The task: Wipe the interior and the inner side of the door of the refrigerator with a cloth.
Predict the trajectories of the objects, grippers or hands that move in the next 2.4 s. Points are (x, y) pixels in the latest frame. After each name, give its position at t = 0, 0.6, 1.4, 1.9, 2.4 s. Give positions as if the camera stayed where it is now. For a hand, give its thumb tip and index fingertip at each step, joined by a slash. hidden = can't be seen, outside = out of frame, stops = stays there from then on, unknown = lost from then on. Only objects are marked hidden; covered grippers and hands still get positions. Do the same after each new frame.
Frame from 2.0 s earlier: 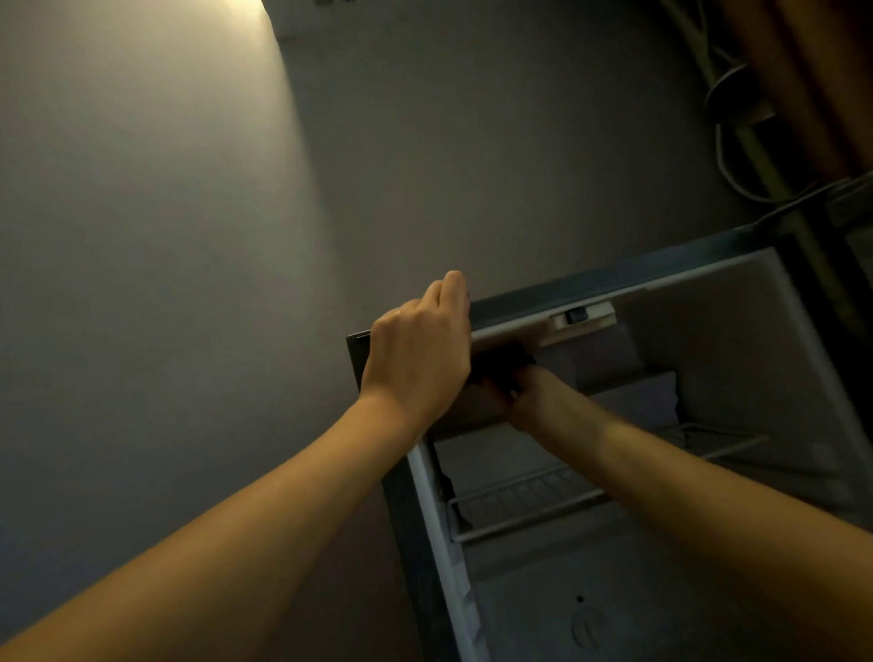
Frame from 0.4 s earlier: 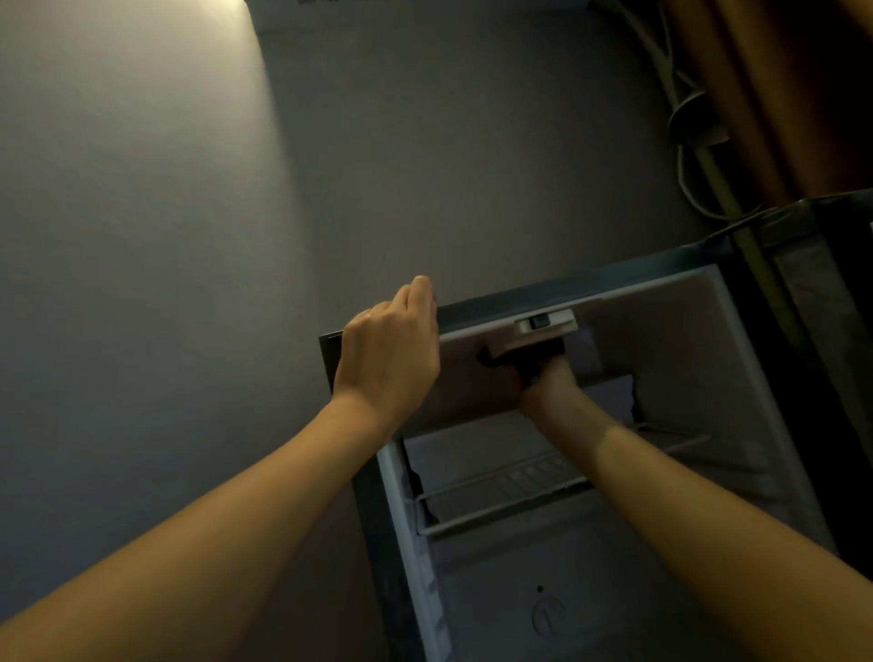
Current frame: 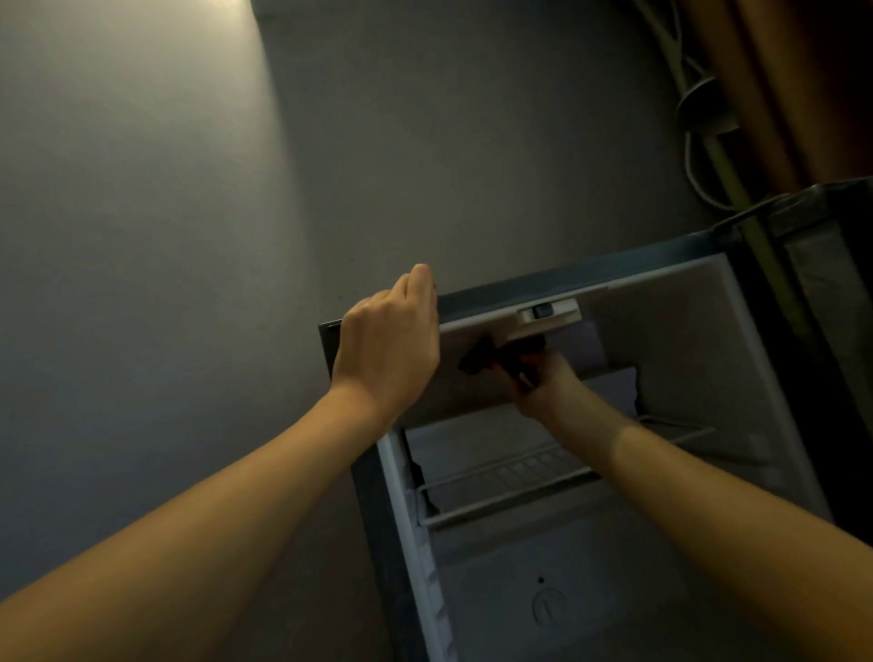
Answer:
dark brown cloth: (502, 355) (589, 330) (588, 333) (577, 332) (569, 332)
right hand: (514, 359)/(508, 347) (606, 338)/(608, 319) (592, 338)/(595, 318) unknown

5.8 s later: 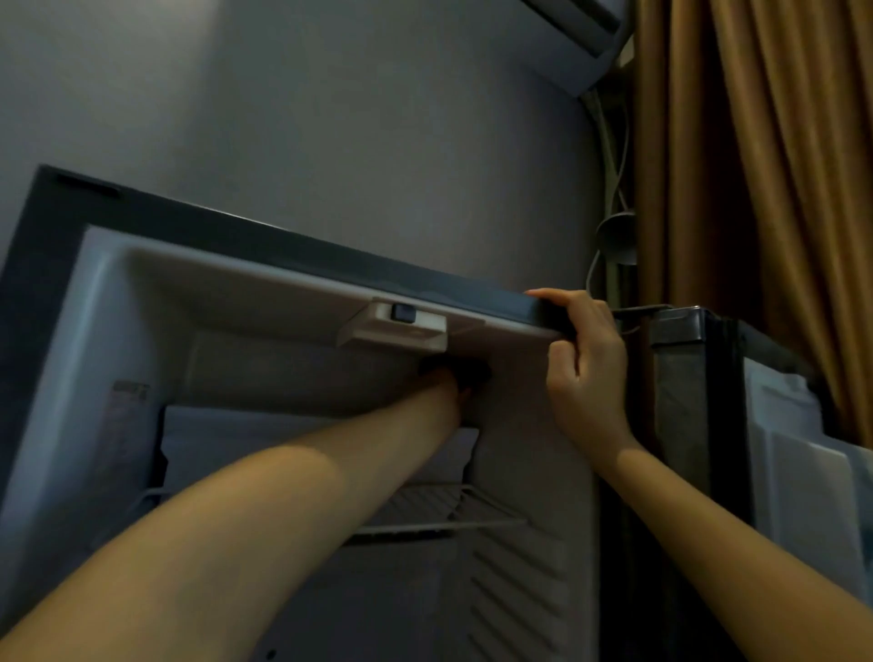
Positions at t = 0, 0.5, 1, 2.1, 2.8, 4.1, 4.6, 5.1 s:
dark brown cloth: hidden (480, 362) (491, 372) (472, 379) (542, 404) (494, 465) (472, 463) (491, 571)
white wire shelf: (368, 508) (368, 508) (368, 508) (368, 508) (368, 508) (368, 508) (368, 508) (344, 513)
right hand: (559, 340)/(532, 292) (558, 342)/(533, 293) (557, 344)/(531, 294) (554, 339)/(531, 292) (563, 342)/(536, 283) (596, 439)/(606, 379) (467, 491)/(479, 405) (471, 570)/(479, 538)

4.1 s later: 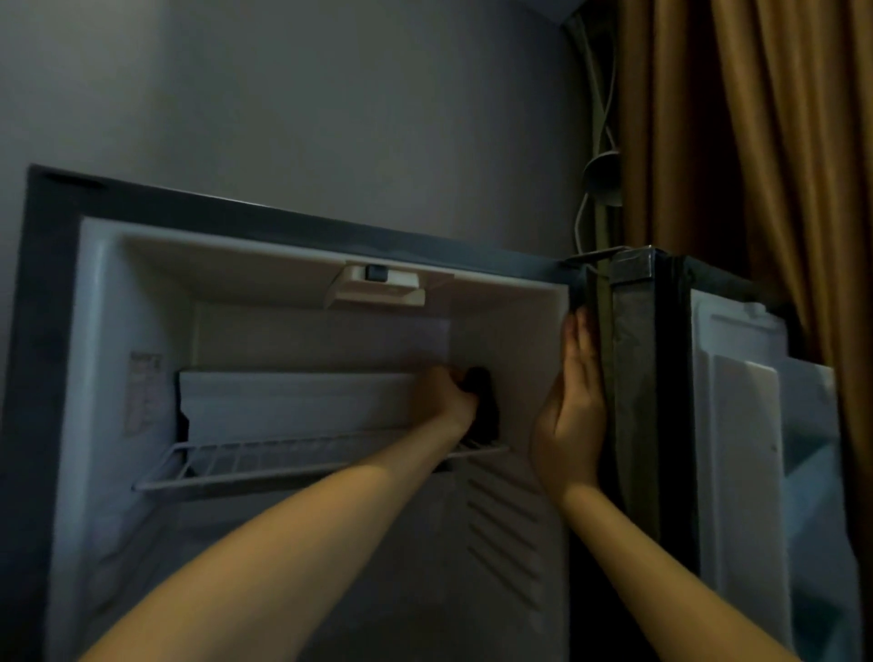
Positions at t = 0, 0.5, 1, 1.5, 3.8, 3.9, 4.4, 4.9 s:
dark brown cloth: (482, 405) (453, 401) (476, 490) (469, 427) (189, 458) (187, 461) (378, 450) (454, 444)
white wire shelf: (314, 459) (314, 459) (348, 452) (347, 437) hidden hidden outside outside
left hand: (473, 385)/(463, 378) (437, 388)/(448, 376) (289, 474)/(321, 441) (292, 429)/(324, 415) unknown
right hand: (564, 373)/(573, 319) (447, 424)/(455, 350) (458, 490)/(466, 465) (451, 408)/(449, 387) (200, 465)/(188, 468) (196, 468)/(186, 466) (377, 460)/(367, 440) (449, 430)/(456, 428)

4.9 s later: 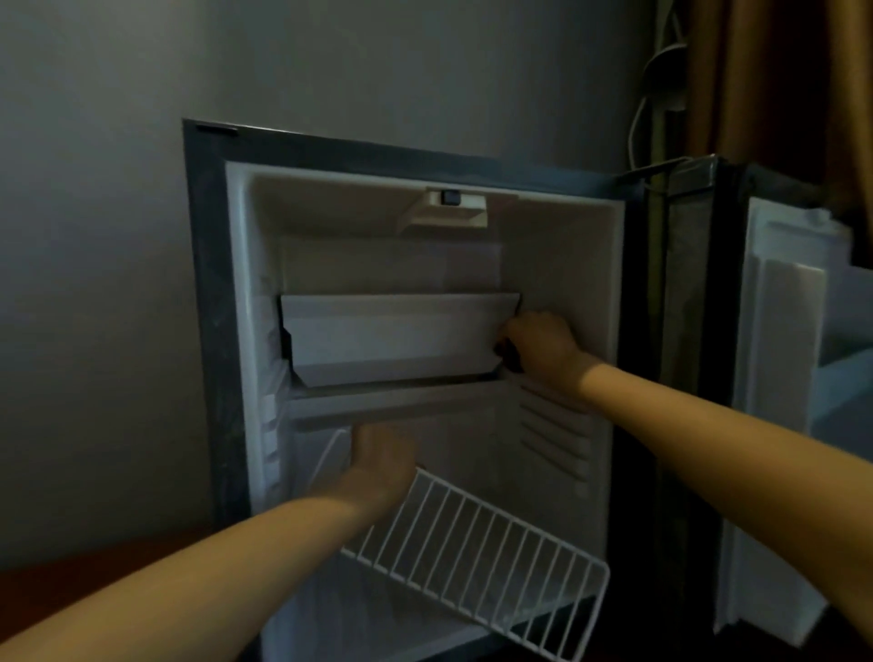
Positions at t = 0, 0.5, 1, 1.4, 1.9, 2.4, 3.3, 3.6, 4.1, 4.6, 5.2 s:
dark brown cloth: (509, 354) (525, 368) (500, 463) (527, 445) (575, 423) (524, 313) (498, 556) (502, 654) (563, 539) (675, 442) (621, 482)
white wire shelf: (464, 549) (464, 550) (484, 590) (479, 550) (518, 532) (486, 545) (435, 561) (433, 559) (434, 619) (422, 653) outside
left hand: (406, 443)/(397, 434) (415, 451)/(395, 451) (496, 405)/(484, 369) (510, 437)/(502, 361) (450, 443)/(443, 333) (456, 370)/(477, 388) (370, 388)/(406, 409) (364, 386)/(401, 408) (517, 543)/(479, 488) (437, 497)/(420, 556) (464, 529)/(454, 606)
right hand: (505, 342)/(510, 341) (520, 361)/(523, 351) (482, 446)/(468, 450) (537, 394)/(507, 410) (570, 371)/(534, 390) (498, 314)/(502, 282) (480, 559)/(478, 511) outside/(475, 630) (561, 531)/(540, 508) (660, 410)/(656, 386) (604, 448)/(610, 437)

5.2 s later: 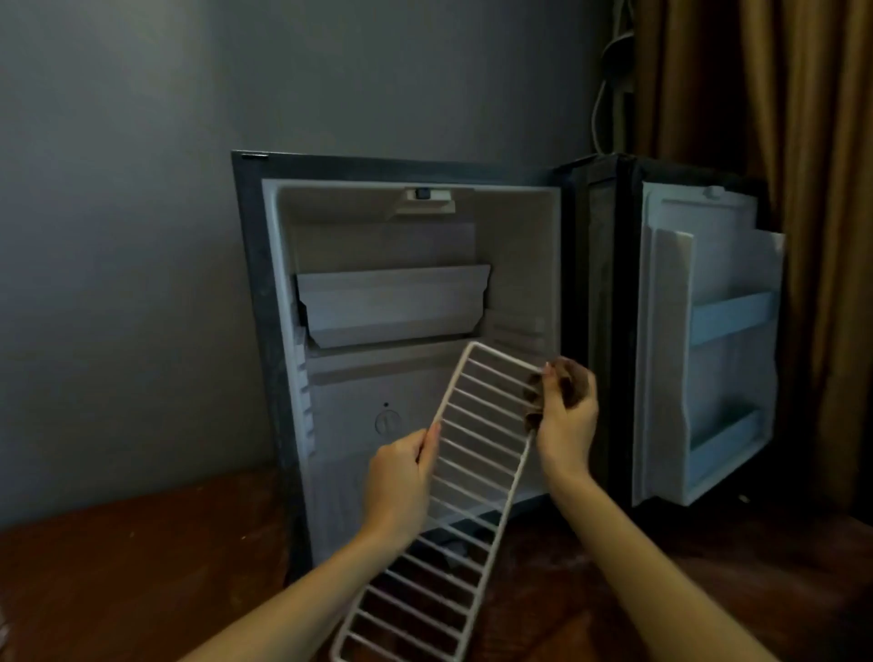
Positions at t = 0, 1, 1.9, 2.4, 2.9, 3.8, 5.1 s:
dark brown cloth: (552, 393) (499, 436) (474, 355) (460, 343) (430, 339) (526, 303) (597, 424)
white wire shelf: (447, 508) (427, 436) (444, 320) (430, 323) (404, 319) stops
left hand: (440, 422)/(436, 473) (434, 347)/(432, 382) (356, 372)/(410, 304) (344, 340)/(394, 317) (350, 328)/(378, 307) (389, 361)/(393, 306) (549, 456)/(572, 444)
right hand: (541, 371)/(545, 363) (476, 400)/(457, 419) (457, 333)/(449, 339) (446, 322)/(436, 332) (427, 320)/(424, 325) (497, 275)/(519, 252) (608, 461)/(587, 457)

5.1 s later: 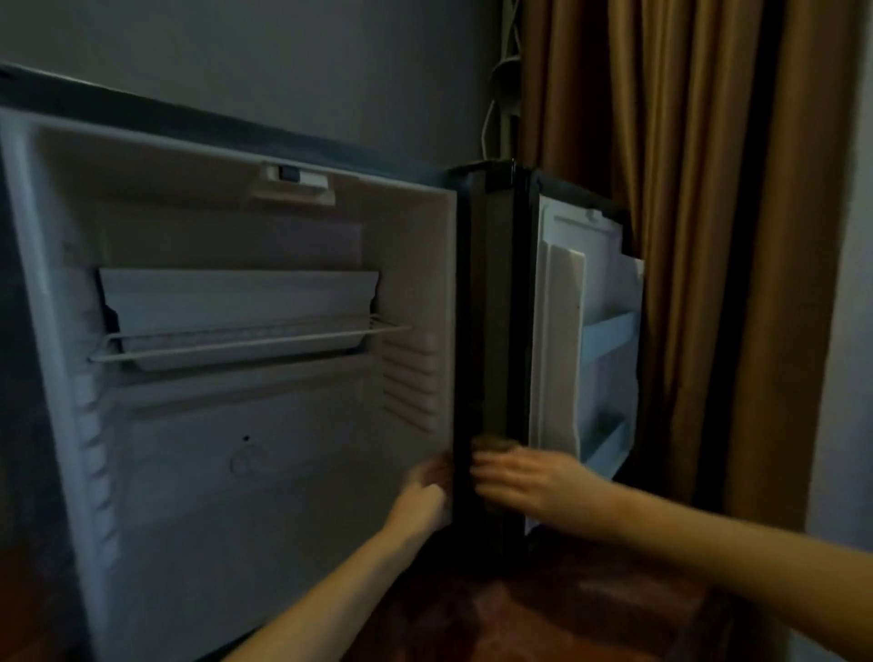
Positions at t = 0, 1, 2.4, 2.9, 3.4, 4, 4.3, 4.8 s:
dark brown cloth: (492, 450) (443, 156) outside (29, 585) (100, 590) (346, 566) (292, 593) outside
left hand: (442, 488)/(466, 474) (324, 337)/(337, 269) outside outside outside outside/(211, 628) (190, 641)/(234, 556) outside
right hand: (504, 492)/(482, 488) (440, 163)/(450, 125) outside (44, 643)/outside (163, 597)/(61, 644) (388, 580)/(343, 582) (321, 618)/(279, 622) outside

